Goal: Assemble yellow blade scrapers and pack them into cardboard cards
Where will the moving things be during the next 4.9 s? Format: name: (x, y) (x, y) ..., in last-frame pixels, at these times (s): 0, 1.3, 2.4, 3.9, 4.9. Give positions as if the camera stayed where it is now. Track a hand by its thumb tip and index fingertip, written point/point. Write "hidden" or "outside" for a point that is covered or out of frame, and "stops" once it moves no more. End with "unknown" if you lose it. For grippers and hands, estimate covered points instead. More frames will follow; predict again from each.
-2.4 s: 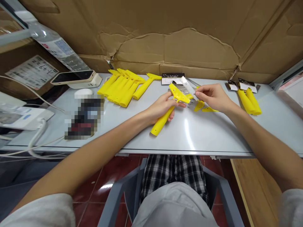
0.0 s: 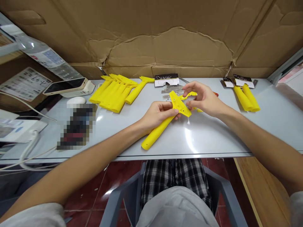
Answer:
yellow T-shaped scraper handle: (162, 125) (166, 127) (162, 128) (174, 124) (180, 128)
flat metal scraper blade: (182, 96) (183, 103) (175, 104) (175, 96) (174, 100)
left hand: (183, 111)/(182, 112) (182, 112)/(177, 103) (175, 99)/(172, 107) (167, 95)/(166, 102) (168, 102)/(168, 104)
right hand: (186, 106)/(183, 91) (179, 100)/(177, 97) (177, 100)/(175, 103) (183, 102)/(185, 96) (183, 102)/(183, 98)

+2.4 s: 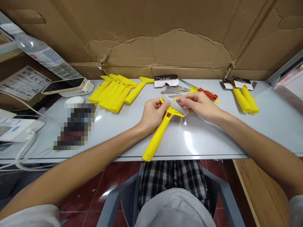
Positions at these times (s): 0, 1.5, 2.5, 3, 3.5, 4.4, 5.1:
yellow T-shaped scraper handle: (160, 129) (173, 125) (179, 129) (180, 131) (184, 127) (180, 125) (180, 126)
flat metal scraper blade: (174, 105) (175, 98) (173, 101) (173, 103) (175, 101) stops
left hand: (174, 101)/(171, 108) (167, 96)/(165, 103) (168, 103)/(167, 105) (172, 103)/(172, 105) (175, 103)/(171, 101) (170, 101)/(169, 99) (168, 101)/(169, 97)
right hand: (176, 101)/(175, 104) (182, 103)/(184, 97) (182, 103)/(182, 100) (180, 103)/(180, 101) (182, 99)/(182, 99) (180, 101)/(179, 98) (182, 102)/(182, 97)

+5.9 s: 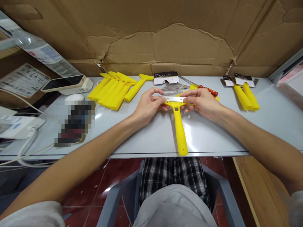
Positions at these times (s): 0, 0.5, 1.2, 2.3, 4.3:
yellow T-shaped scraper handle: (179, 126) (181, 124) (181, 123) (190, 110) (194, 104)
flat metal scraper blade: (173, 99) (174, 98) (174, 97) (184, 84) (190, 78)
left hand: (167, 100)/(163, 94) (165, 100)/(161, 93) (163, 98)/(160, 91) (158, 95)/(157, 90) unknown
right hand: (182, 101)/(179, 98) (183, 99)/(181, 96) (186, 97)/(184, 94) (197, 86)/(197, 81) (202, 80)/(203, 77)

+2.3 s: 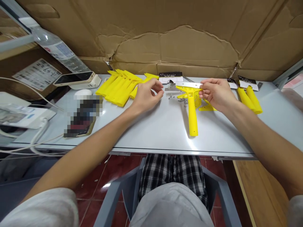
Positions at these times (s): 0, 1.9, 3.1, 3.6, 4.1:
yellow T-shaped scraper handle: (192, 110) (197, 105) (198, 108) (197, 109) (194, 112)
flat metal scraper blade: (188, 84) (195, 79) (192, 85) (190, 86) (188, 88)
yellow plastic clamp plate: (182, 96) hidden (162, 83) (171, 97) (167, 96)
right hand: (201, 87)/(201, 82) (206, 82)/(207, 78) (203, 88)/(204, 82) (201, 87)/(202, 83) (198, 89)/(200, 86)

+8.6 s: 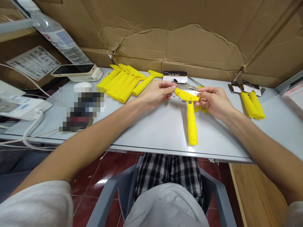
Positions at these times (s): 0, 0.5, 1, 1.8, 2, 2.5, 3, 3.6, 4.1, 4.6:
left hand: (177, 88)/(177, 87) (176, 88)/(177, 88) (177, 92)/(175, 88) (178, 93)/(179, 90) (178, 93)/(179, 90) (178, 92)/(178, 88) (179, 91)/(179, 94) (179, 90)/(181, 90) (180, 90)/(180, 95) (179, 91)/(180, 96)
right hand: (197, 95)/(197, 91) (197, 95)/(196, 92) (196, 95)/(195, 92) (199, 92)/(194, 91) (200, 85)/(195, 90) (195, 93)/(195, 90) stops

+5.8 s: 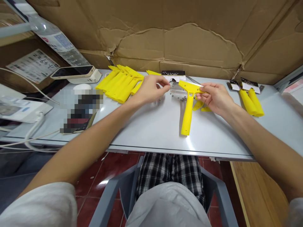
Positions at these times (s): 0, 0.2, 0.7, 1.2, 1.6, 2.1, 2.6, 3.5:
yellow T-shaped scraper handle: (188, 108) (188, 109) (187, 113) (187, 113) (187, 113) (186, 115) stops
yellow plastic clamp plate: (191, 87) (190, 88) (188, 90) (188, 90) (187, 91) (186, 93) stops
small metal screw: hidden hidden hidden (170, 95) (173, 86) (175, 89) (178, 93) (179, 95)
left hand: (168, 89)/(169, 89) (164, 94)/(169, 92) (171, 97)/(174, 95) (169, 97)/(169, 99) (173, 89)/(172, 88) (175, 90)/(175, 89) (177, 94)/(178, 94) (176, 97)/(179, 94)
right hand: (199, 90)/(201, 86) (199, 90)/(201, 86) (196, 92)/(198, 88) (197, 92)/(198, 88) (196, 92)/(197, 89) (194, 93)/(196, 90) stops

